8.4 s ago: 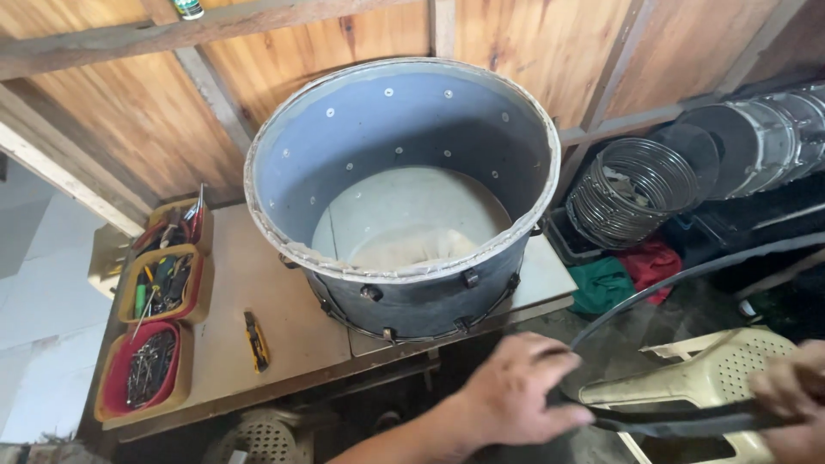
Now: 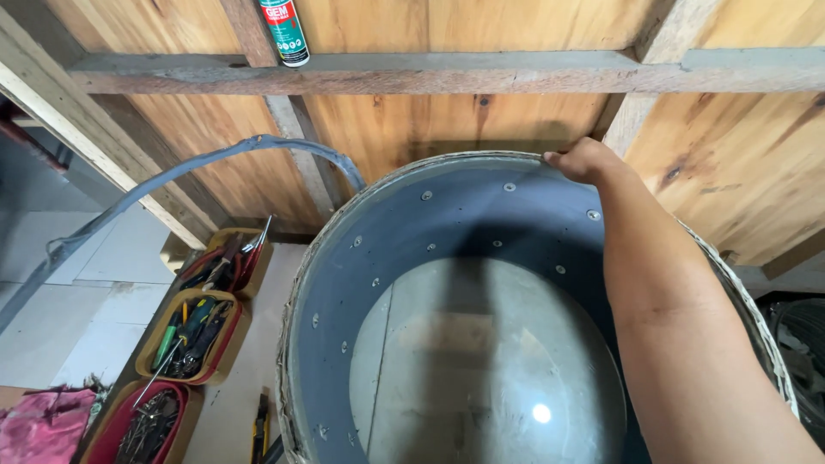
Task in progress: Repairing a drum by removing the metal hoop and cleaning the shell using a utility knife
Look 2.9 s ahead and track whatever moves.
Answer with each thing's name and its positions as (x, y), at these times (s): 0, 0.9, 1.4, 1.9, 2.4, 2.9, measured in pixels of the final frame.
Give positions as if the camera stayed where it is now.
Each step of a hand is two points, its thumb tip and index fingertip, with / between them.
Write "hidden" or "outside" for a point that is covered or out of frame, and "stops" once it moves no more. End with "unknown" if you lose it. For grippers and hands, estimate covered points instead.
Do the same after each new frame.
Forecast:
blue-gray metal drum hoop: hidden hidden (177, 326) (175, 328) (177, 348) (137, 373)
clear drumhead with worn silver rim: (535, 354) (541, 348) (539, 353) (538, 357) (543, 372) (543, 372)
right hand: (544, 156)/(559, 160) (505, 157)/(516, 146) (426, 200)/(405, 168) (430, 200)/(404, 173) (449, 207)/(430, 159) outside/(495, 410)

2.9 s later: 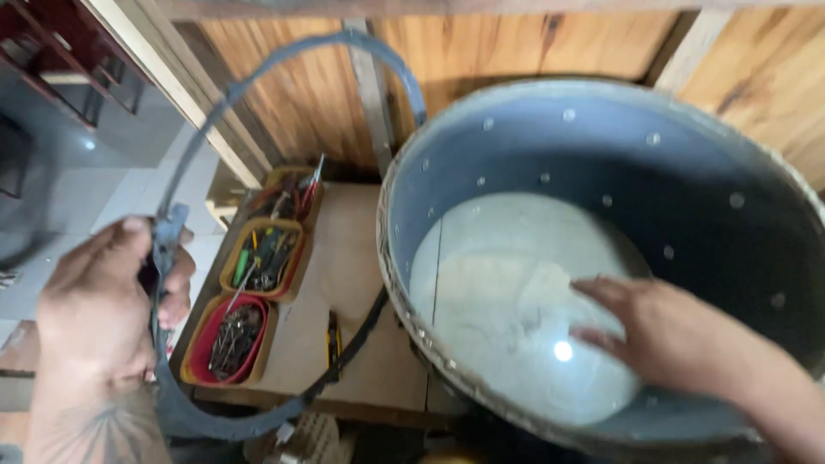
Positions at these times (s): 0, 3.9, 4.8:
blue-gray metal drum hoop: (286, 235) (274, 202) (235, 298)
clear drumhead with worn silver rim: (606, 264) (558, 267) hidden
left hand: (132, 225)/(184, 245) (177, 146)/(193, 183) (58, 317)/(84, 307)
right hand: (574, 340)/(574, 284) (813, 242)/(813, 237) unknown

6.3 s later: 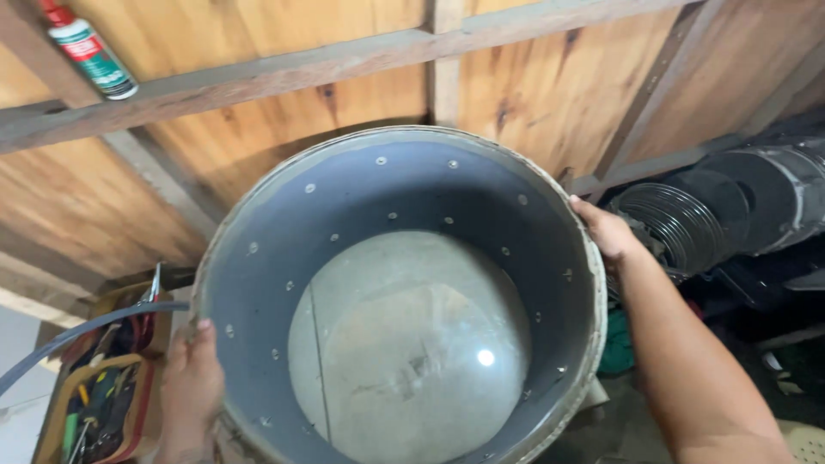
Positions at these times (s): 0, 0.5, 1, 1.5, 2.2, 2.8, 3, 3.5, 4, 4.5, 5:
clear drumhead with worn silver rim: (400, 309) (393, 299) (393, 299) (398, 300) (393, 296) (382, 293) (380, 290) (372, 291) (376, 291) (386, 298) (390, 304)
left hand: (202, 320)/(195, 325) (223, 317)/(194, 324) (221, 316)/(189, 336) (207, 337)/(187, 334) (226, 351)/(186, 341) (225, 350)/(191, 325) (219, 354)/(177, 326) (223, 362)/(187, 337) (220, 359)/(190, 331) (225, 355)/(203, 345) (245, 356)/(185, 356)
right hand: (571, 198)/(559, 214) (571, 200)/(556, 212) (569, 202)/(562, 219) (540, 188)/(536, 178) (547, 196)/(535, 195) (544, 189)/(539, 196) (560, 232)/(555, 214) (575, 279)/(571, 246) (597, 274)/(575, 241) (588, 211)/(577, 206) (528, 159)/(528, 175)

